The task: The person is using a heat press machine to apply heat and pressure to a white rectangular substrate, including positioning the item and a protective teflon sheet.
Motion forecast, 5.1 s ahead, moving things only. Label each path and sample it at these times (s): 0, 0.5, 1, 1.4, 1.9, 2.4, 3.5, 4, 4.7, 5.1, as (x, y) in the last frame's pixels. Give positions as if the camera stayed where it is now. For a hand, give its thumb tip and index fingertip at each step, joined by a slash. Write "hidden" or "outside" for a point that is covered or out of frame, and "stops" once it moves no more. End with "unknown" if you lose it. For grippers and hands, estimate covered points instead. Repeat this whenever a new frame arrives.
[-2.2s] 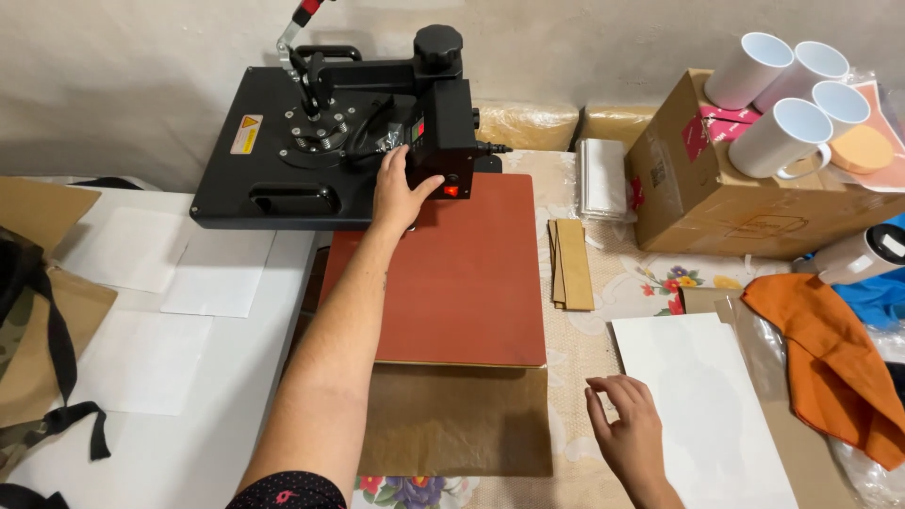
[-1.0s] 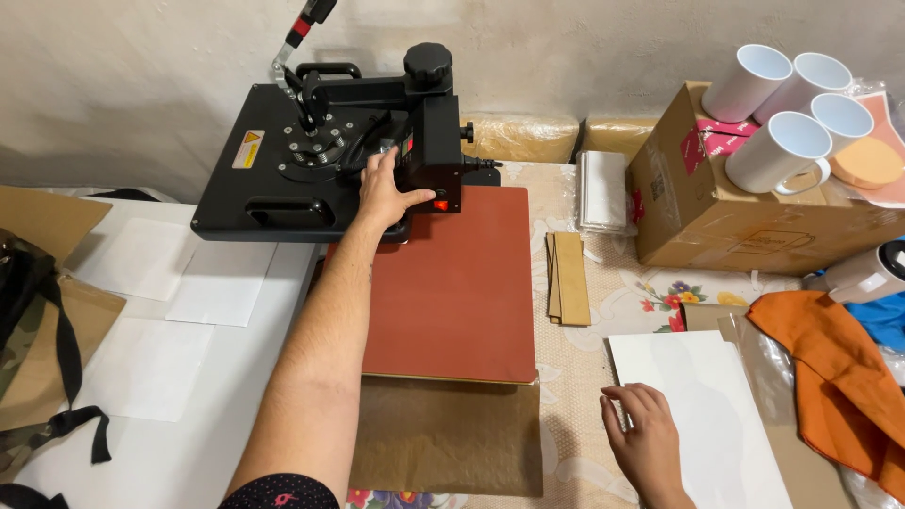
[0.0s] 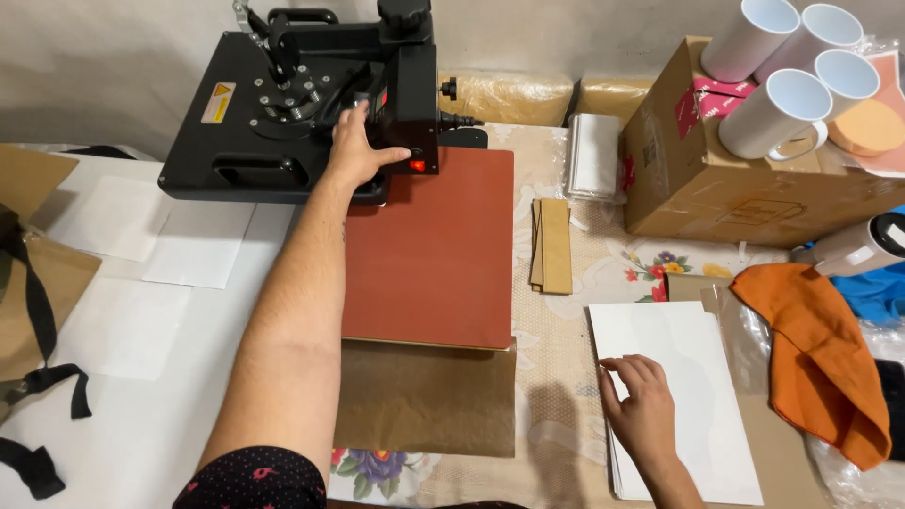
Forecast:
white rectangular substrate sheet: (673, 400) (673, 400) (673, 400) (678, 400) (660, 397) (668, 394) (394, 275) (386, 244) stops
brown teflon sheet: (421, 399) (421, 399) (421, 399) (421, 399) (421, 399) (421, 399) (421, 399) (421, 399) (421, 399) (391, 397)
left hand: (408, 153)/(363, 102) (509, 305)/(505, 289) (605, 385)/(584, 369) (607, 381)/(581, 377) (601, 390)/(586, 376) (615, 394)/(611, 366) (327, 319)/(332, 311) (325, 306)/(326, 288) (327, 451)/(322, 395) (310, 452)/(323, 421)
right hand: (601, 373)/(603, 368) (636, 374)/(636, 368) (707, 381)/(725, 372) (694, 388)/(722, 376) (704, 373)/(724, 371) (718, 389)/(728, 387) (465, 284)/(466, 284) (456, 251)/(462, 251) (475, 453)/(489, 393) (482, 457)/(493, 404)

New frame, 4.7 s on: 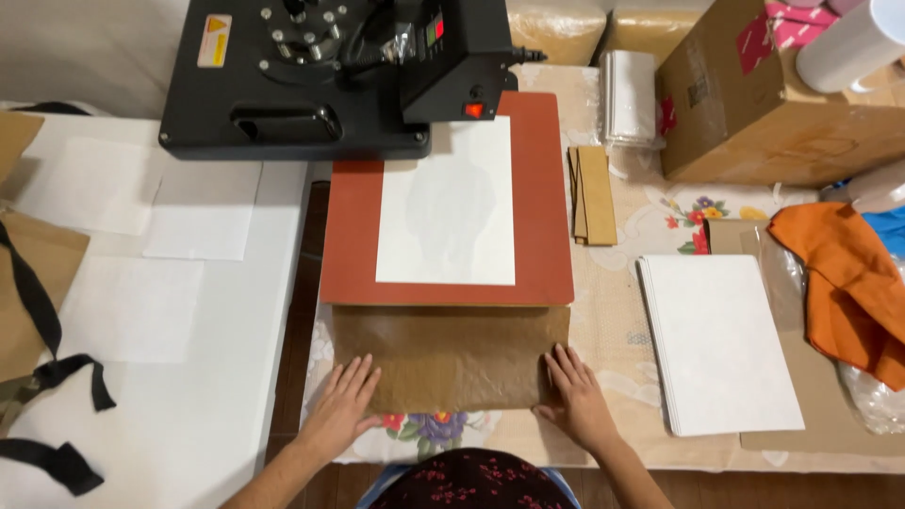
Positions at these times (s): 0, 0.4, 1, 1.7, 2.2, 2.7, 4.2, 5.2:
brown teflon sheet: (450, 358) (452, 362) (457, 369) (457, 300) (447, 265) (451, 236) (439, 219) (456, 214)
left hand: (388, 423)/(381, 368) (365, 424)/(373, 392) (349, 420)/(363, 406) (317, 269)/(314, 274) (312, 226)/(305, 220) (345, 285)/(335, 277) (313, 283)/(307, 279) (306, 112)/(276, 94)
right hand: (535, 412)/(546, 353) (545, 415)/(552, 364) (567, 413)/(557, 388) (564, 202)/(565, 204) (547, 156)/(545, 161) (541, 103)/(540, 115) (567, 280)/(571, 294) (622, 320)/(620, 320)

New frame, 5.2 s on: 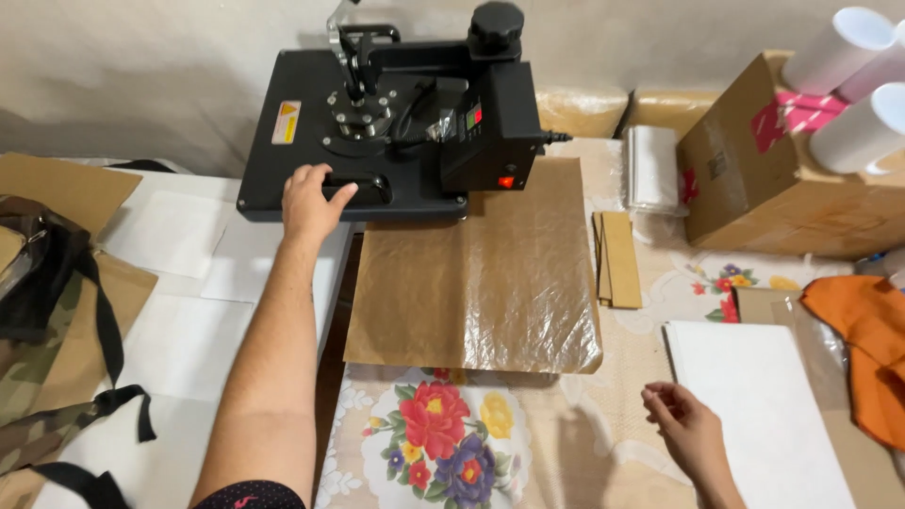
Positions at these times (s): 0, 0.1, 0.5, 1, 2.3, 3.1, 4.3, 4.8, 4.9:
black swing-away heat press: (365, 133) (366, 137) (384, 184) (475, 250) stops
left hand: (352, 184)/(328, 168) (362, 189)/(337, 172) (435, 250)/(400, 226) (617, 286)/(593, 250) (378, 207)/(375, 168) (391, 209)/(375, 177) (505, 251)/(491, 266) stops
right hand: (647, 393)/(645, 393) (648, 398)/(645, 397) (618, 377)/(615, 375) (580, 263)/(595, 233) (473, 135)/(520, 116) (456, 336)/(472, 330) (470, 301)/(476, 307) (475, 292)/(479, 307) (476, 289)/(480, 305)

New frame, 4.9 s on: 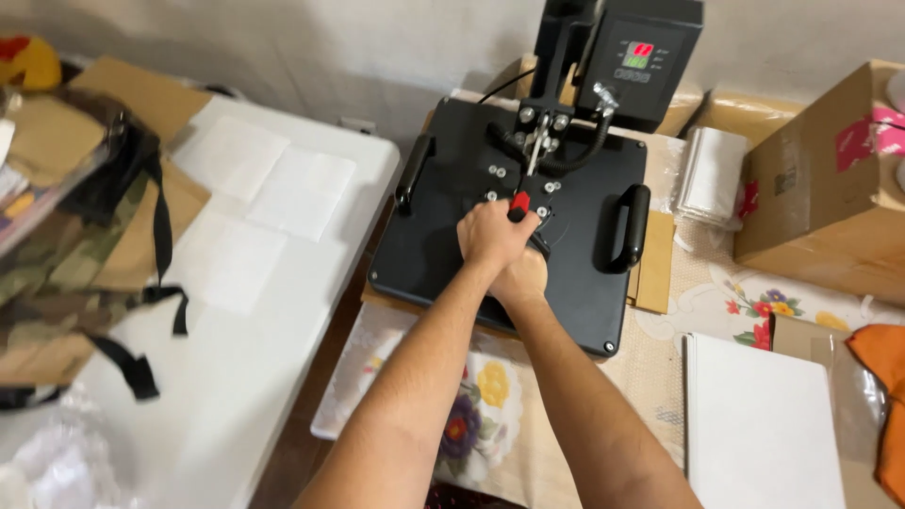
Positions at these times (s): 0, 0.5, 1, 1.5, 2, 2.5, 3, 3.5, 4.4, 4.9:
right hand: (499, 257)/(500, 272) (501, 257)/(505, 265) (502, 259)/(507, 265) (500, 260)/(506, 264) (497, 260)/(503, 263) (495, 258)/(502, 259) (492, 259)/(501, 258) stops

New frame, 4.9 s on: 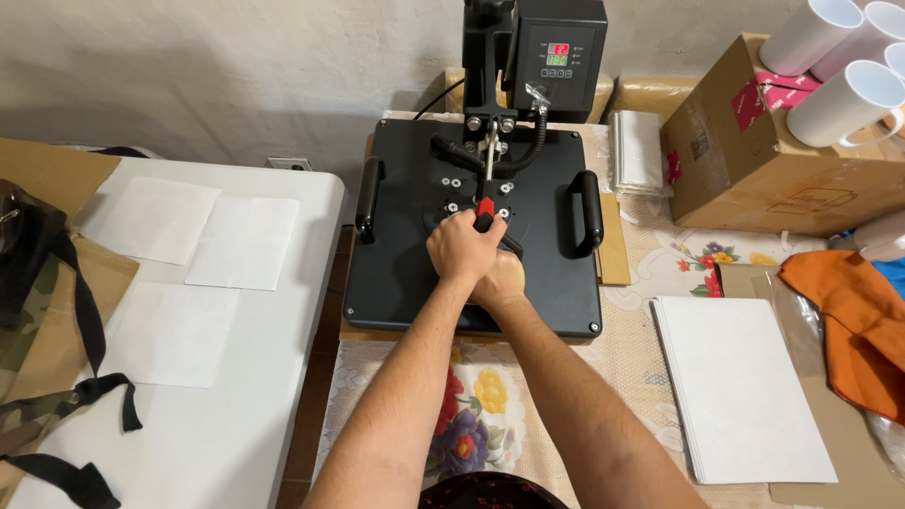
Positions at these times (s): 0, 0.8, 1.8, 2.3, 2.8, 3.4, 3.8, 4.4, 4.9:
left hand: (501, 220)/(483, 229) (502, 221)/(482, 231) (692, 325)/(681, 328) unknown
right hand: (460, 271)/(470, 261) (455, 270)/(466, 257) (459, 279)/(470, 263) (461, 275)/(473, 264) (466, 278)/(472, 268) (458, 275)/(471, 266) (458, 273)/(470, 262) (457, 293)/(463, 260) (455, 321)/(469, 262)

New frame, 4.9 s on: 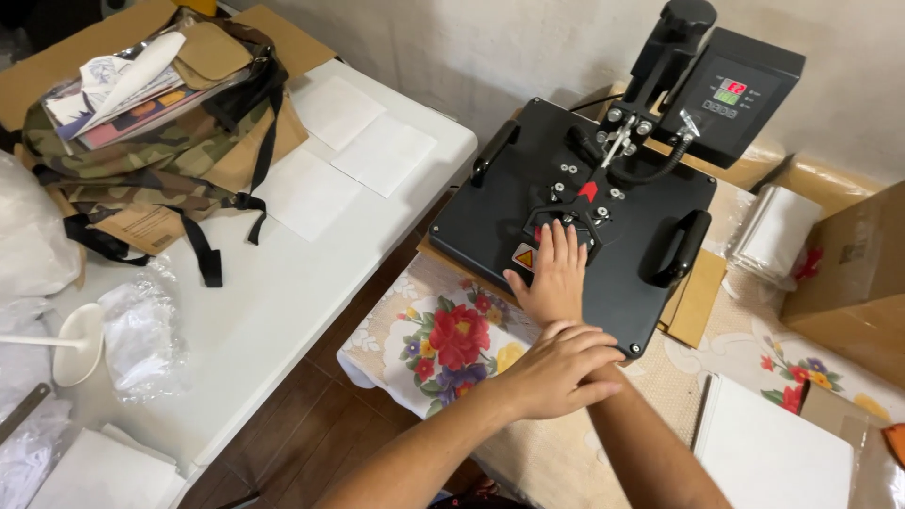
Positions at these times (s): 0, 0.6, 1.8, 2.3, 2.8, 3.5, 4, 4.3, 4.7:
stack of white square sheets: (102, 472) (102, 472) (65, 490) (95, 508) (143, 415) outside outside outside outside
left hand: (612, 381)/(618, 355) outside unknown
right hand: (506, 270)/(542, 227) (252, 394)/(256, 380) (131, 466)/(150, 456) (105, 492)/(129, 473) (151, 431)/(179, 411) outside outside outside outside

